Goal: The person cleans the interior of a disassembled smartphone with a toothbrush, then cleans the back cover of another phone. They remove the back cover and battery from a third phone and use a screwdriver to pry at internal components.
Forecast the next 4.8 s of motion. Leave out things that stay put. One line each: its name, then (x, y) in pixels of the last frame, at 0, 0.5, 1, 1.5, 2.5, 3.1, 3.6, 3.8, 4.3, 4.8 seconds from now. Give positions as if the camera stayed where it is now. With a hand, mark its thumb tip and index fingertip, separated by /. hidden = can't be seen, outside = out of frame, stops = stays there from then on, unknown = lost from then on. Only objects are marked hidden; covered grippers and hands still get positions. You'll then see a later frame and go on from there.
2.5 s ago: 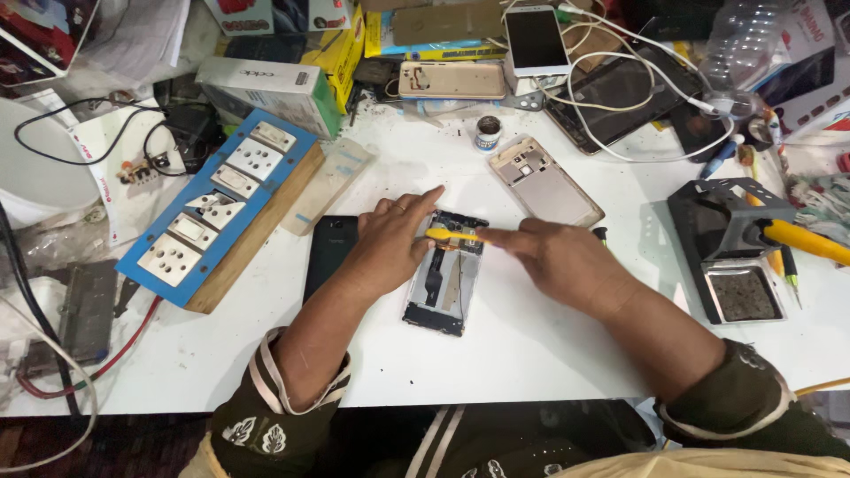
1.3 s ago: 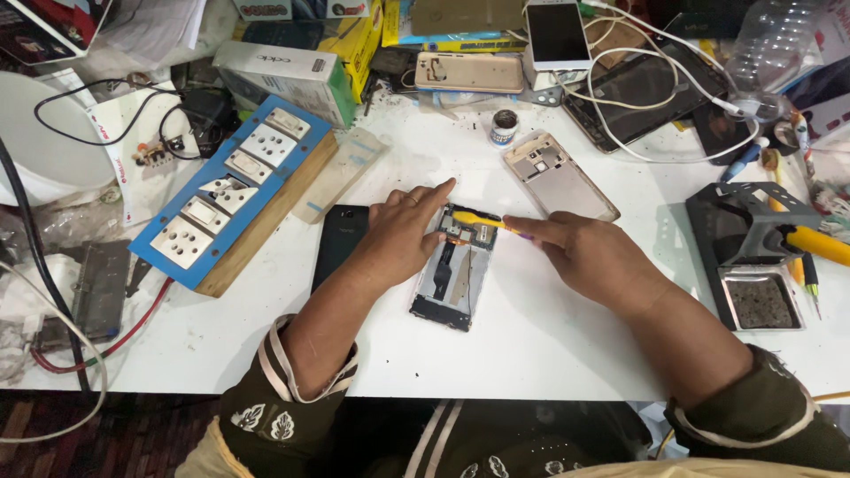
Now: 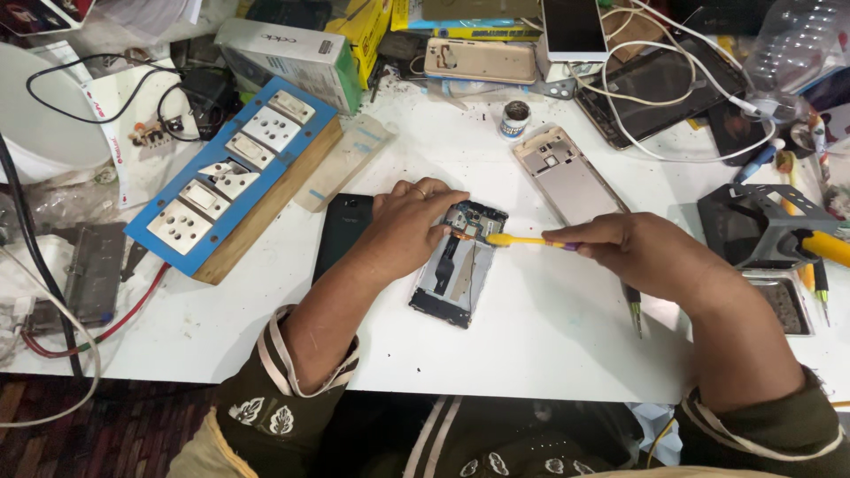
yellow and purple toothbrush: (534, 240) (529, 244) (527, 237) (538, 221) (501, 230) (520, 222) (513, 213) (500, 219) (511, 228) (548, 219)
right hand: (576, 253)/(554, 238) (569, 256)/(543, 239) (575, 252)/(544, 231) (580, 239)/(553, 217) (546, 250)/(517, 228) (559, 236)/(533, 218) (551, 233)/(525, 211) (542, 237)/(513, 218) (558, 245)/(526, 223) (587, 234)/(564, 215)

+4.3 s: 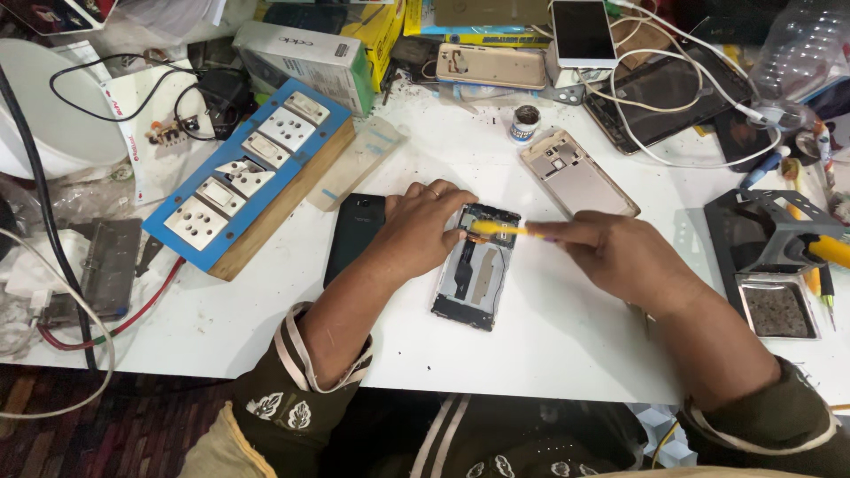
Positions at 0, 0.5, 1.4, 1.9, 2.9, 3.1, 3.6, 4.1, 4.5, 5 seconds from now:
yellow and purple toothbrush: (518, 231) (554, 222) (546, 223) (551, 222) (556, 219) (538, 230) (560, 211) (530, 258) (509, 245) (509, 259)
disassembled smartphone with exposed circuit board: (475, 266) (476, 261) (473, 260) (474, 261) (477, 259) (477, 260) (486, 257) (489, 246) stops
right hand: (565, 248)/(533, 226) (593, 238)/(570, 218) (599, 242)/(570, 221) (593, 240)/(572, 217) (608, 234)/(574, 211) (581, 243)/(557, 224) (611, 231)/(579, 203) (567, 265)/(546, 249) (547, 256)/(526, 237) (549, 271)/(526, 252)

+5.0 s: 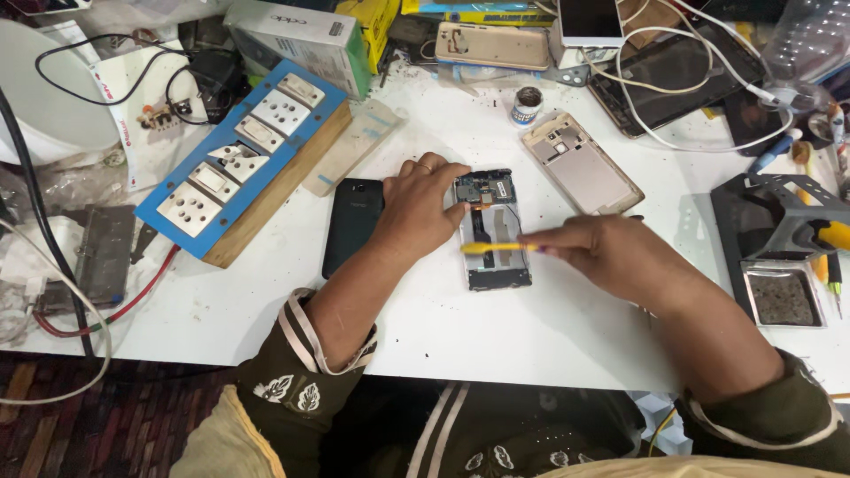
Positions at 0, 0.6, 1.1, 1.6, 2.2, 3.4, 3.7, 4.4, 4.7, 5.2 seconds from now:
yellow and purple toothbrush: (510, 246) (551, 255) (560, 259) (531, 267) (552, 258) (549, 196) (507, 225) (502, 215) (536, 165) (506, 260)
right hand: (550, 258)/(527, 239) (582, 258)/(565, 245) (597, 259)/(582, 251) (563, 270)/(540, 256) (592, 263)/(577, 251) (588, 224)/(569, 199) (537, 240)/(522, 225) (543, 235)/(522, 214) (556, 211)/(547, 196) (546, 274)/(515, 250)

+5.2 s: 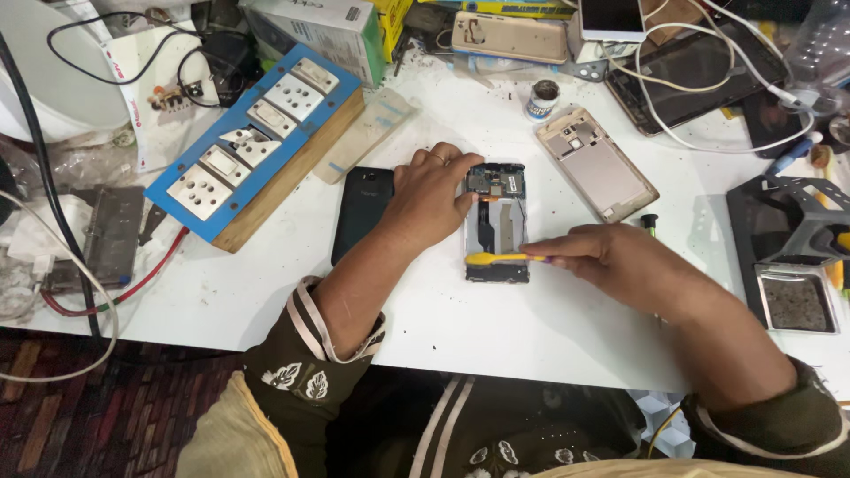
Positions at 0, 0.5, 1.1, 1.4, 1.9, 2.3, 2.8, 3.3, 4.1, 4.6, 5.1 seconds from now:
yellow and purple toothbrush: (514, 256) (537, 262) (531, 261) (541, 262) (537, 253) (528, 253) (535, 215) (556, 176) (496, 225) (506, 206) (534, 166)
disassembled smartphone with exposed circuit board: (495, 222) (496, 222) (492, 222) (491, 222) (482, 219) (478, 218) (480, 219) stops
left hand: (473, 200)/(479, 162) (471, 201)/(479, 161) (469, 201)/(476, 162) (466, 201)/(475, 162) (458, 198)/(467, 160) (458, 196)/(467, 159) (458, 197)/(469, 159) (461, 195)/(472, 160) (460, 199)/(474, 163) (453, 201)/(475, 163) (462, 198)/(474, 162)
right hand: (553, 271)/(523, 246) (574, 269)/(546, 252) (562, 268)/(539, 251) (574, 270)/(550, 252) (565, 260)/(547, 246) (559, 263)/(537, 244) (571, 231)/(550, 212) (558, 220)/(552, 198) (536, 235)/(516, 211) (540, 228)/(511, 204) (548, 205)/(535, 191)

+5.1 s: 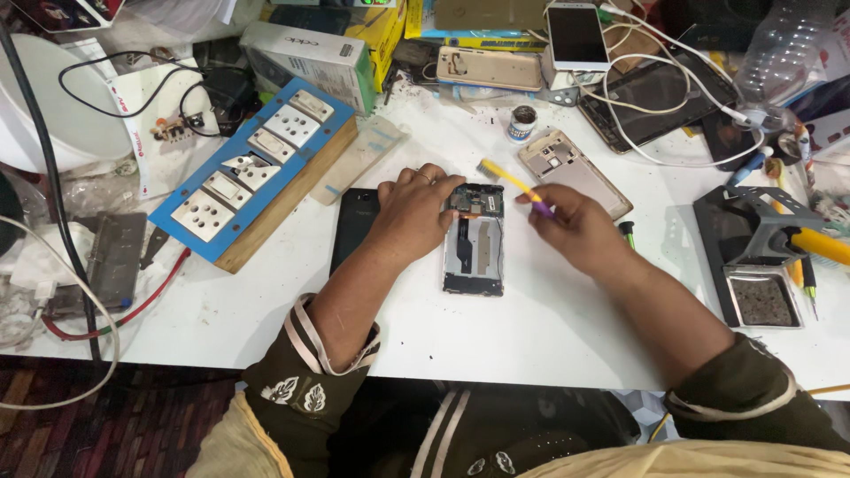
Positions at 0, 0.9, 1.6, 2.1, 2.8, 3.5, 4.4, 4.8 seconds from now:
yellow and purple toothbrush: (518, 185) (504, 208) (491, 219) (511, 201) (480, 209) (487, 170) (495, 165) (484, 173)
disassembled smartphone with exposed circuit board: (474, 239) (469, 250) (469, 251) (467, 252) (464, 251) (458, 255) (456, 261) (452, 261)
left hand: (451, 217)/(461, 183) (454, 225)/(469, 169) (454, 227)/(469, 168) (455, 224)/(468, 184) (456, 223)/(443, 208) (458, 221)/(450, 207) stops
right hand: (532, 220)/(519, 208) (532, 227)/(510, 205) (525, 235)/(500, 211) (537, 224)/(522, 194) (505, 227)/(500, 193) (490, 227)/(497, 200) (495, 225)/(495, 218) (491, 222)/(493, 213)

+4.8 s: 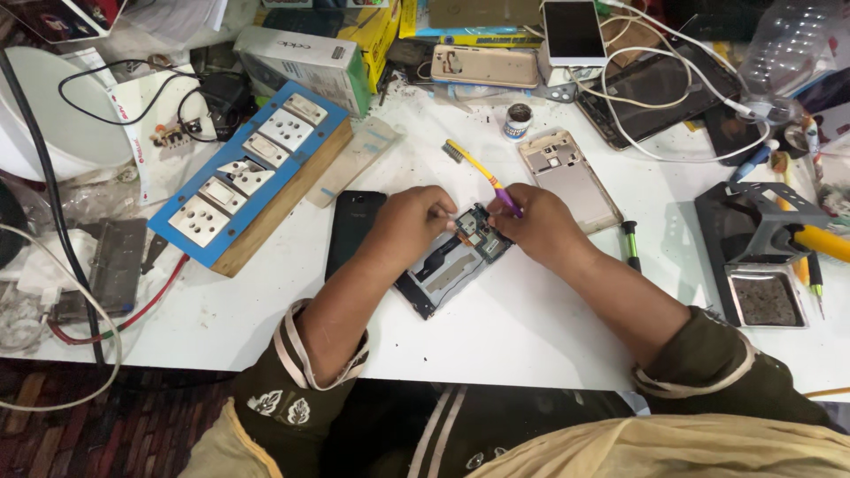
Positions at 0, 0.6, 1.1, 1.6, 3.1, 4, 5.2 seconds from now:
yellow and purple toothbrush: (483, 171) (470, 187) (501, 151) (461, 199) (497, 177) (473, 209) (463, 276)
disassembled smartphone with exposed circuit board: (453, 260) (452, 252) (459, 241) (458, 238) (448, 227) stops
left hand: (456, 223)/(453, 210) (447, 305)/(400, 242) (445, 279)/(401, 217) (430, 263)/(421, 243) (429, 261)/(403, 220) (427, 261)/(400, 220) (401, 244)/(404, 224)
right hand: (491, 221)/(493, 211) (486, 235)/(485, 202) (498, 219)/(497, 192) (497, 227)/(483, 198) (526, 200)/(514, 169) (510, 232)/(493, 196) (506, 275)/(489, 270)

